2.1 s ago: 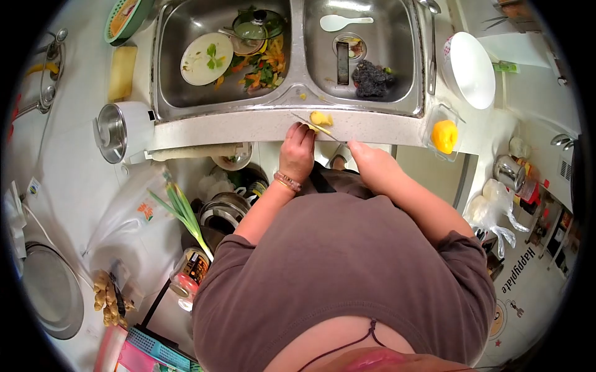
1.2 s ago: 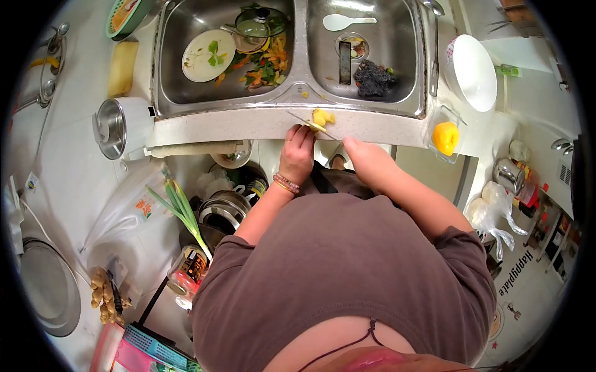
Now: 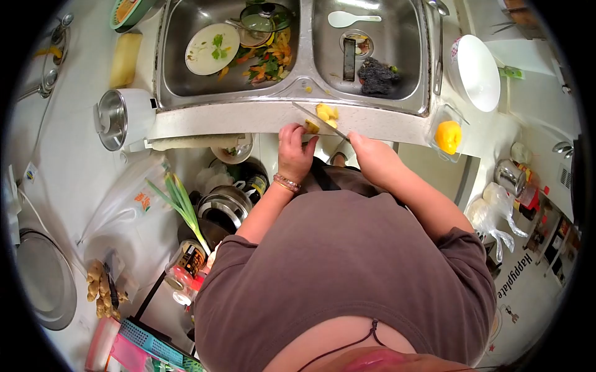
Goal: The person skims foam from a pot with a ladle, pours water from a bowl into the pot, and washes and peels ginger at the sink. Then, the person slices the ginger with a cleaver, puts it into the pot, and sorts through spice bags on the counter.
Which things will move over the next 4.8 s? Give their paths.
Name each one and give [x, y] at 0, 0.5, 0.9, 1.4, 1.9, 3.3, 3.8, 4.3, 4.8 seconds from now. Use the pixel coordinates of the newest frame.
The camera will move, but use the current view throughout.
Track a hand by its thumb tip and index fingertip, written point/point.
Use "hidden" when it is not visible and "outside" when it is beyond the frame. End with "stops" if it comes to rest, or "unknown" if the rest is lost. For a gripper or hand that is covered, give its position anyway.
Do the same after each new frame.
steel cleaver: [323, 122] [323, 128] [313, 122] [322, 120] [313, 128] [348, 137] [391, 162] [474, 303] [476, 309]
yellow ginger slices: [327, 114] [327, 114] [327, 114] [327, 114] [327, 114] [326, 119] [379, 134] [487, 292] [482, 297]
small ginger chunk: [311, 126] [310, 121] [307, 123] [205, 76] [112, 3] hidden hidden hidden hidden
left hand: [313, 136]/[308, 129] [312, 135]/[314, 128] [310, 136]/[313, 126] [202, 74]/[201, 72] outside/[112, 2] [322, 132]/[326, 107] [377, 148]/[393, 129] [483, 291]/[493, 295] [482, 291]/[485, 293]
right hand: [361, 150]/[353, 141] [360, 154]/[356, 145] [347, 147]/[345, 141] [354, 147]/[350, 137] [354, 156]/[347, 147] [355, 156]/[354, 159] [393, 182]/[392, 185] [465, 308]/[464, 306] [471, 311]/[470, 309]

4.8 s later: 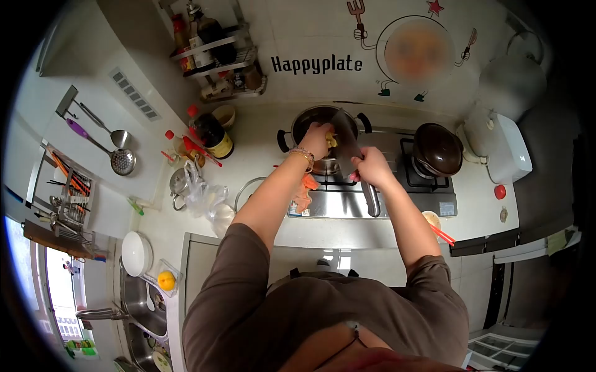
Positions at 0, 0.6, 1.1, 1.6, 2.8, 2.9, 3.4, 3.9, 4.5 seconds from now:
steel cleaver: [348, 147] [364, 128] [321, 175] [169, 254] hidden hidden hidden hidden hidden
left hand: [326, 144]/[332, 130] [328, 136]/[328, 128] [185, 243]/[178, 233] [173, 339]/[169, 336] unknown
right hand: [354, 158]/[353, 161] [373, 145]/[371, 149] [319, 202]/[319, 182] [184, 263]/[179, 257] unknown

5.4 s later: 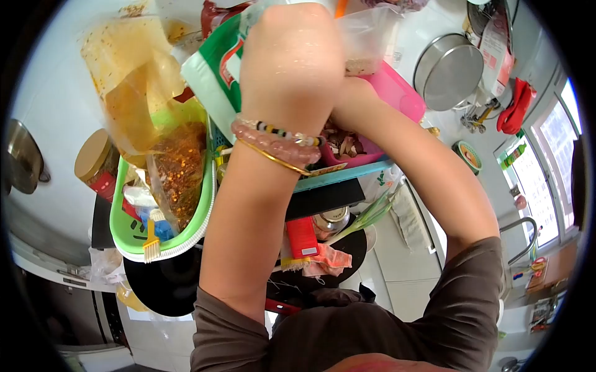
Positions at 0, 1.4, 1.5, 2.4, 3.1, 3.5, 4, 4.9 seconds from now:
clear plastic spice bag: [365, 42] [376, 82] [398, 83] [384, 86] stops
pink lidded spice box: [384, 116] [400, 114] [405, 123] [400, 108] stops
small round whole spice: hidden [466, 127] [462, 136] [245, 230] hidden hidden hidden hidden
yellow bag of chili flakes: [154, 126] [154, 126] [154, 126] [150, 140] [69, 103] [94, 96] [30, 146] [36, 160]
green and white food bag: [222, 70] [222, 70] [222, 70] [222, 70] [266, 66] [279, 83] [260, 62] [260, 62]
white work gloves: [138, 191] [138, 191] [138, 191] [138, 191] [138, 191] [138, 191] [147, 198] [145, 145]
left hand: [326, 32]/[316, 26] [368, 116]/[378, 106] [384, 142]/[408, 125] [112, 111]/[99, 121] [25, 103]/[25, 122] [55, 91]/[52, 108] unknown
right hand: [329, 103]/[327, 102] [471, 131]/[476, 117] [469, 131]/[469, 117] [206, 251]/[201, 237] [237, 157]/[242, 146] [305, 147]/[295, 136] [179, 191]/[182, 179] [111, 87]/[117, 90]

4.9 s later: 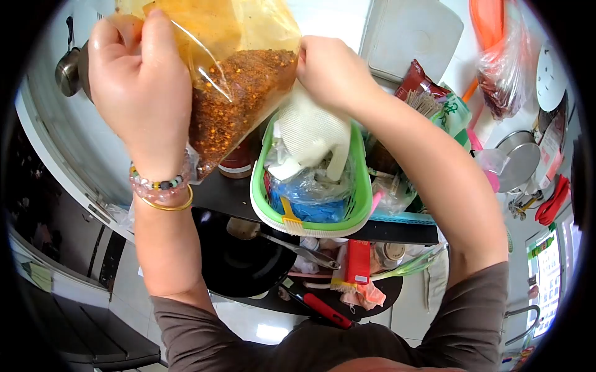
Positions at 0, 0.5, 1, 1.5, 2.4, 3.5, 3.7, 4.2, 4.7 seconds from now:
yellow bag of chili flakes: [237, 74] [201, 67] [231, 62] [270, 75] [288, 81] stops
white work gloves: [312, 135] [319, 150] [283, 136] [314, 148] [322, 136] [336, 130] stops
left hand: [160, 12]/[152, 36] [128, 22]/[119, 51] [154, 12]/[143, 41] [219, 49]/[208, 67] [228, 47]/[214, 61] [227, 47]/[215, 59] [226, 44]/[215, 58] [226, 42]/[214, 61] [223, 45]/[208, 63]
right hand: [309, 70]/[310, 75] [346, 162]/[344, 115] [292, 139]/[300, 127] [331, 169]/[350, 159] [340, 166]/[343, 164] [344, 178]/[344, 180] [342, 177]/[339, 178] [336, 171]/[336, 173] [328, 167]/[329, 166]

